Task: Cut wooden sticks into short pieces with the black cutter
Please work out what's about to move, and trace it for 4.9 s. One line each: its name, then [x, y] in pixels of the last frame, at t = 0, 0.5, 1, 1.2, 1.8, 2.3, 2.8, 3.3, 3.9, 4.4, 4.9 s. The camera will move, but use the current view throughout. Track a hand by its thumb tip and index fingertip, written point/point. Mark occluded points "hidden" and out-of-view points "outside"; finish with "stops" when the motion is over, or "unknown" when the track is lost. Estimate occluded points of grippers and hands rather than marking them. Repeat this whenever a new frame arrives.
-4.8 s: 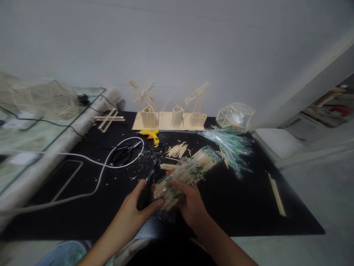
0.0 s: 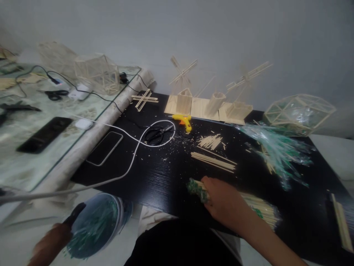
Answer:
black cutter: hidden [96, 221] [114, 226] [122, 231] [179, 200] [180, 156] [189, 142] [191, 140] [195, 149] [189, 145] [188, 145]
bundle of wrapped chopsticks: [238, 203] [239, 204] [232, 196] [228, 192] [216, 191] [209, 179] [206, 175] [206, 183] [209, 191] stops
bunch of long bare wooden sticks: [213, 160] [213, 160] [213, 160] [213, 160] [213, 160] [213, 160] [213, 160] [213, 160] [213, 160] [203, 150] [201, 151]
right hand: [211, 199]/[204, 193] [211, 200]/[204, 194] [209, 196]/[199, 183] [205, 199]/[199, 174] [213, 222]/[213, 178] [204, 198]/[207, 169] [202, 192]/[208, 158] [210, 172]/[213, 159] [221, 160]/[213, 157] [214, 157]/[213, 153] [217, 157]/[210, 154]

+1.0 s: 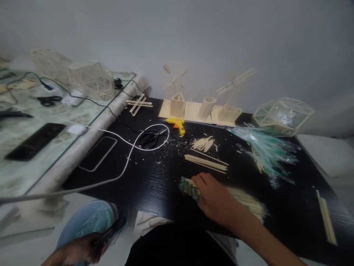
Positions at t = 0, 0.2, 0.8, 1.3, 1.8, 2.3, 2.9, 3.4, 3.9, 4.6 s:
black cutter: [108, 235] [116, 239] [172, 203] [173, 159] [182, 145] [184, 142] [188, 151] [183, 148] stops
bundle of wrapped chopsticks: [227, 197] [222, 193] [211, 193] [205, 181] [202, 177] [201, 185] [205, 192] stops
bunch of long bare wooden sticks: [206, 163] [206, 163] [206, 163] [206, 163] [206, 163] [206, 163] [206, 163] [195, 156] [194, 156] [193, 159]
left hand: [90, 263]/[100, 256] outside/[111, 262] [173, 233]/[177, 228] [184, 171]/[181, 171] [187, 152]/[185, 148] [184, 151]/[182, 151] [181, 158]/[183, 149] [177, 153]/[180, 145] stops
right hand: [202, 197]/[192, 185] [199, 201]/[192, 176] [207, 224]/[205, 179] [197, 200]/[200, 171] [195, 194]/[200, 160] [203, 174]/[206, 161] [213, 162]/[206, 159] [207, 159]/[206, 155] [210, 159]/[203, 156] [205, 162]/[201, 161]

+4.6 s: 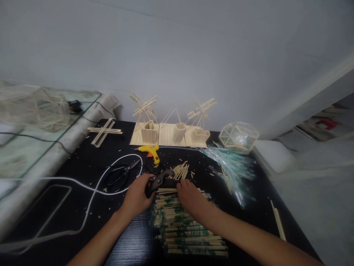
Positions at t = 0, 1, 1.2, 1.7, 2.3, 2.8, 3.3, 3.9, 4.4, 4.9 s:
black cutter: [158, 182] [157, 183] [158, 184] [160, 186] [162, 188] [159, 185] [139, 177] [149, 178] stops
bunch of long bare wooden sticks: [170, 191] [213, 129] [224, 105] [212, 117] [207, 130] [212, 130] stops
single wrapped chopstick pair: hidden hidden hidden hidden hidden hidden hidden [199, 173] [166, 177] [188, 172]
left hand: [151, 190]/[155, 178] [150, 189]/[155, 179] [149, 189]/[155, 179] [150, 191]/[156, 180] [152, 191]/[157, 181] [151, 189]/[155, 178] [153, 181]/[150, 182] [154, 183]/[149, 188] stops
right hand: [183, 193]/[179, 192] [206, 119]/[211, 134] [216, 95]/[217, 113] [208, 108]/[209, 120] [214, 112]/[213, 119] [225, 121]/[227, 122] [186, 221]/[184, 214] [203, 182]/[200, 181] [167, 181]/[169, 189] [182, 173]/[179, 172]

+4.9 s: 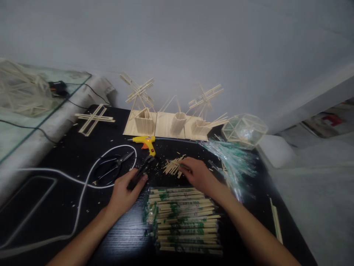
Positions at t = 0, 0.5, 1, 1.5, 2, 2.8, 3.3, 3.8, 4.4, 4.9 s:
single wrapped chopstick pair: [185, 168] [193, 162] [204, 160] [209, 162] stops
pile of short cut stick pieces: [174, 166] [174, 166] [174, 166] [173, 168] [176, 164] [256, 155] [265, 145] [260, 140] [254, 140] hidden
right hand: [179, 168]/[175, 167] [183, 163]/[184, 163] [198, 163]/[191, 152] [173, 171]/[170, 165] [173, 166]/[171, 163] [246, 138]/[254, 143] [255, 136]/[258, 134] [266, 131]/[267, 124] [261, 138]/[262, 130] [264, 136]/[267, 132]

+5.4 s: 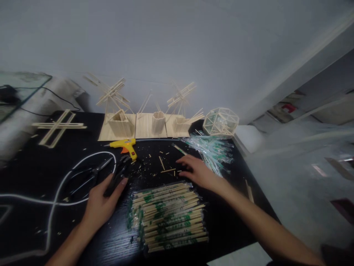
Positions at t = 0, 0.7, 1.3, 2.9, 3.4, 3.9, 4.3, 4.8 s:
black cutter: [117, 175] [119, 176] [119, 176] [118, 177] [119, 177] [121, 176] [120, 178] [124, 179]
few leftover short stick pieces: [166, 168] [166, 167] [159, 161] [228, 130] hidden hidden hidden hidden
tiny wood offcut: hidden hidden hidden [182, 176] [182, 176] [186, 170] [231, 126] [232, 134]
right hand: [182, 170]/[178, 162] [174, 172]/[176, 174] [163, 163]/[163, 165] [230, 128]/[230, 129] [200, 157]/[201, 156] [188, 168]/[188, 171] [232, 127]/[232, 122] [230, 136]/[232, 138]

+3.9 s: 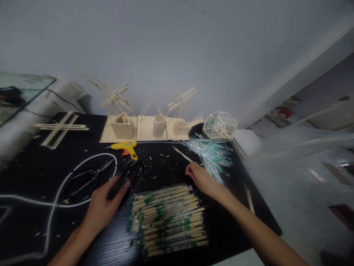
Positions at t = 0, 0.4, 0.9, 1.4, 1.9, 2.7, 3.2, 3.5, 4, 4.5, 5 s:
black cutter: [122, 178] [121, 180] [125, 181] [125, 182] [125, 183] [125, 182] [128, 184] [134, 186] [129, 184] [127, 181] [127, 182]
tiny wood offcut: [186, 173] [230, 130] [231, 138] [231, 138] hidden hidden hidden hidden hidden hidden hidden
left hand: [129, 184]/[124, 189] [130, 185]/[126, 188] [131, 186]/[128, 187] [131, 187]/[128, 186] [132, 186]/[130, 185] [130, 186]/[129, 187] [132, 189]/[131, 186] [134, 192]/[132, 187] [135, 188]/[132, 186] [133, 186]/[130, 187] [132, 187]/[130, 186]
right hand: [188, 171]/[188, 173] [231, 131]/[230, 127] [229, 140]/[231, 142] [232, 138]/[234, 138] [188, 154]/[187, 151] [162, 154]/[161, 155] [200, 138]/[199, 140] [230, 132]/[230, 131] [231, 139]/[230, 139] [227, 140]/[228, 139] [223, 139]/[226, 134]

